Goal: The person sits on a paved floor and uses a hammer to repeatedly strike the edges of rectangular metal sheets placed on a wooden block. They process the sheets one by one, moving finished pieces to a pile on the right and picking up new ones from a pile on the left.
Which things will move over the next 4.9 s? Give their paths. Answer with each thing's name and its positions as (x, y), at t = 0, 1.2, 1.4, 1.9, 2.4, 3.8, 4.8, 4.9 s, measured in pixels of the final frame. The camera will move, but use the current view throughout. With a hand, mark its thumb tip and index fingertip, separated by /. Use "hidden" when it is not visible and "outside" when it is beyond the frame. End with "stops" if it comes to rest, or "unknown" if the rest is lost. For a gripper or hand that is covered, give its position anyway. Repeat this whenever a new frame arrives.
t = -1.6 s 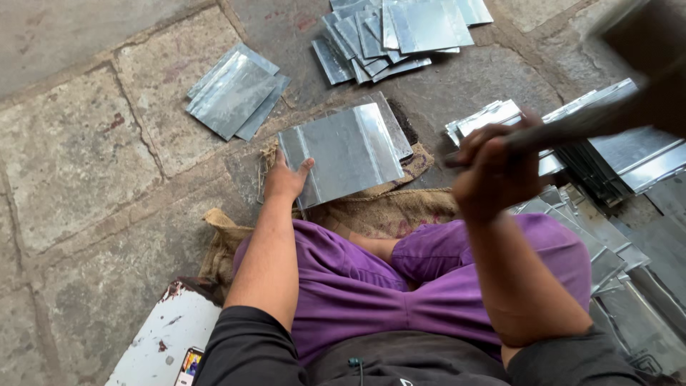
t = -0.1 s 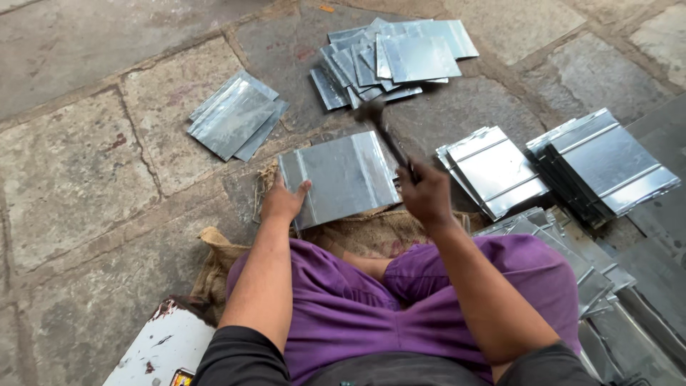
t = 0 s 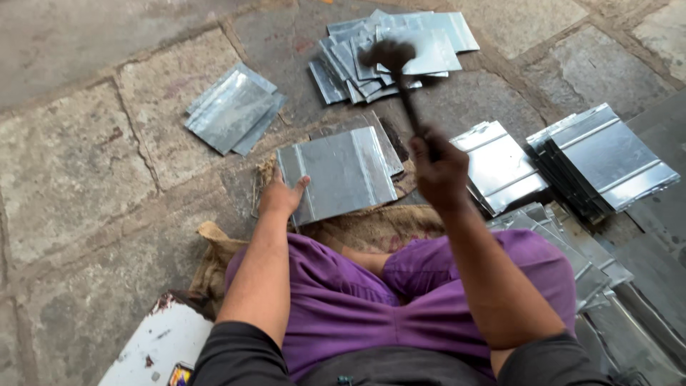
ball-peen hammer: (405, 96) (400, 93) (384, 133) (412, 120) (399, 150) (405, 151) (567, 84) (575, 98)
metal sheet with flattened ribs: (337, 175) (342, 180) (339, 177) (343, 176) (334, 174) (330, 160) (329, 172) (328, 173)
left hand: (309, 178)/(271, 164) (313, 182)/(278, 179) (311, 179)/(273, 176) (312, 177)/(278, 176) (301, 173)/(271, 175) (284, 163)/(260, 169) (290, 166)/(270, 168) (289, 167)/(269, 169)
right hand: (414, 141)/(416, 136) (404, 141)/(407, 137) (393, 154)/(395, 146) (414, 153)/(412, 150) (400, 178)/(400, 173) (409, 189)/(410, 180) (499, 149)/(495, 133) (479, 149)/(478, 135)

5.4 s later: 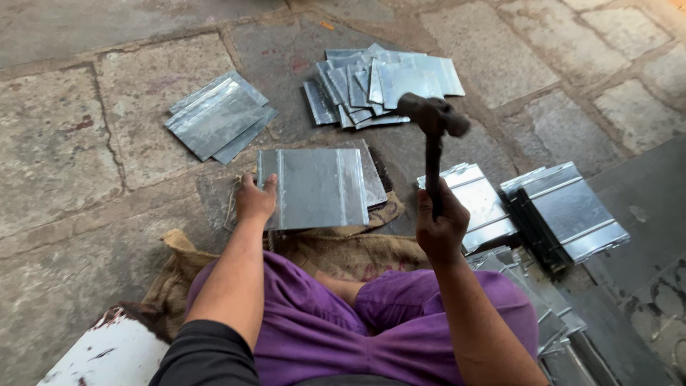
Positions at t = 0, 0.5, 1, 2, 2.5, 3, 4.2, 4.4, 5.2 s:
ball-peen hammer: (433, 152) (411, 172) (422, 184) (399, 194) (399, 209) (406, 214) (397, 211) stops
metal sheet with flattened ribs: (313, 189) (307, 181) (302, 181) (295, 175) (295, 175) (306, 144) (410, 110) stops
metal sheet with two raised ribs: hidden hidden hidden hidden hidden hidden hidden (562, 296) (530, 283)
left hand: (275, 175)/(248, 173) (265, 174)/(249, 181) (261, 172)/(236, 175) (254, 173)/(232, 179) (248, 173)/(245, 179) (244, 156)/(251, 152) (497, 370)/(518, 339) (493, 361)/(510, 329) (470, 362)/(480, 331)
right hand: (421, 196)/(422, 184) (402, 206)/(405, 198) (401, 211)/(401, 202) (395, 222)/(396, 215) (396, 225)/(394, 233) (389, 225)/(389, 225) (479, 199)/(471, 215) (482, 206)/(466, 220) (484, 253)/(489, 252)

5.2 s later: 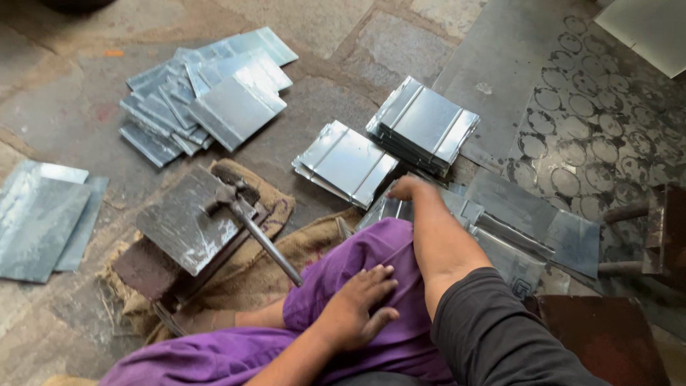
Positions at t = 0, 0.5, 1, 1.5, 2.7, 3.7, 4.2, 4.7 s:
ball-peen hammer: (252, 226) (252, 226) (252, 226) (252, 226) (252, 226) (265, 235) stops
metal sheet with two raised ribs: (418, 211) (408, 209) (388, 195) (332, 170) (102, 273) (114, 284) stops
left hand: (398, 317)/(395, 282) (394, 311)/(394, 283) (393, 307)/(390, 280) (256, 234)/(265, 225) (74, 267)/(95, 267) (122, 266)/(107, 283) stops
right hand: (386, 197)/(391, 192) (389, 207)/(391, 200) (405, 161)/(407, 160) (390, 119)/(388, 114) (287, 210)/(285, 200) (283, 231)/(281, 203) (279, 232)/(277, 208) (283, 222)/(276, 206)

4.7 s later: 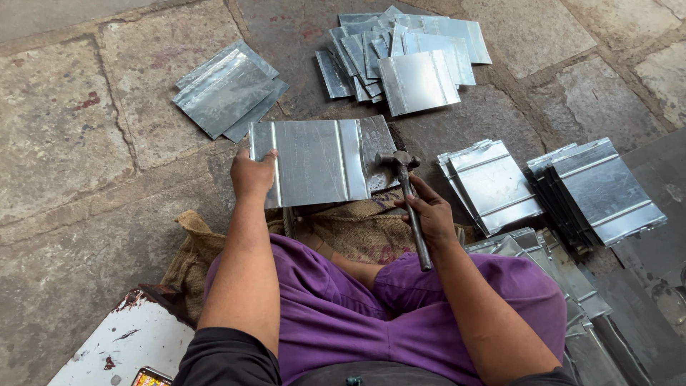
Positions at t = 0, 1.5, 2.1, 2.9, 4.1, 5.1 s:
ball-peen hammer: (408, 196) (468, 167) (387, 184) (511, 165) (537, 166) (404, 174)
left hand: (274, 151)/(257, 156) (276, 148)/(261, 153) (274, 147)/(265, 149) (270, 143)/(266, 152) (271, 143)/(255, 148) (255, 146)/(252, 136)
right hand: (410, 195)/(410, 177) (454, 199)/(491, 183) (398, 209)/(393, 175) (473, 182)/(478, 170) (495, 187)/(510, 169) (399, 189)/(403, 167)

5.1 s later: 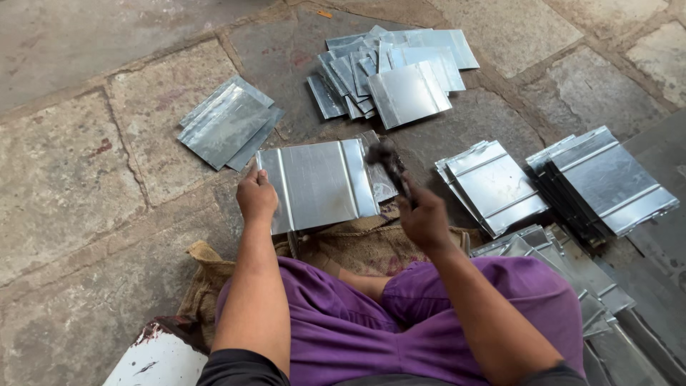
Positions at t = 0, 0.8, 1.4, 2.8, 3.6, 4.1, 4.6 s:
ball-peen hammer: (398, 179) (431, 136) (423, 128) (551, 167) (396, 191) (407, 186) (401, 189)
left hand: (261, 170)/(258, 161) (269, 175)/(264, 175) (281, 177)/(268, 179) (282, 169)/(267, 172) (271, 171)/(261, 180) (264, 173)/(259, 182) (263, 176)/(259, 185)
right hand: (400, 195)/(402, 173) (428, 165)/(442, 136) (423, 156)/(433, 133) (452, 192)/(460, 179) (401, 208)/(402, 196) (413, 208)/(415, 191) (407, 210)/(408, 192)

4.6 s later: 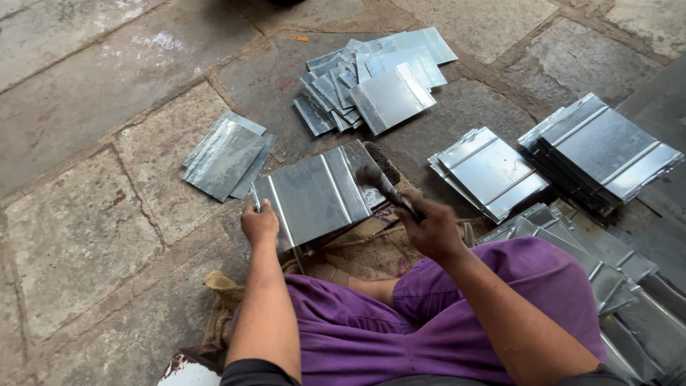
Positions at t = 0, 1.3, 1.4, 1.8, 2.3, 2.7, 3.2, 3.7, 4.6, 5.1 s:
ball-peen hammer: (390, 193) (422, 181) (428, 179) (418, 186) (416, 168) (383, 206) (389, 199) (381, 203) (404, 191) (420, 188)
metal sheet with two raised ribs: (311, 199) (301, 172) (328, 181) (330, 185) (297, 191) (295, 191) (301, 191) (306, 193) stops
left hand: (266, 200)/(264, 209) (262, 197)/(268, 194) (275, 199)/(281, 188) (285, 191)/(277, 196) (273, 197)/(237, 206) (273, 195)/(239, 205) (278, 197)/(244, 206) (282, 198)/(256, 210) stops
right hand: (399, 213)/(399, 195) (416, 186)/(415, 189) (419, 183)/(418, 187) (410, 193)/(411, 194) (419, 194)/(422, 176) (392, 222)/(389, 205) (396, 216)/(397, 199) (392, 220)/(390, 202) (396, 205)/(400, 188) (407, 205)/(413, 193)

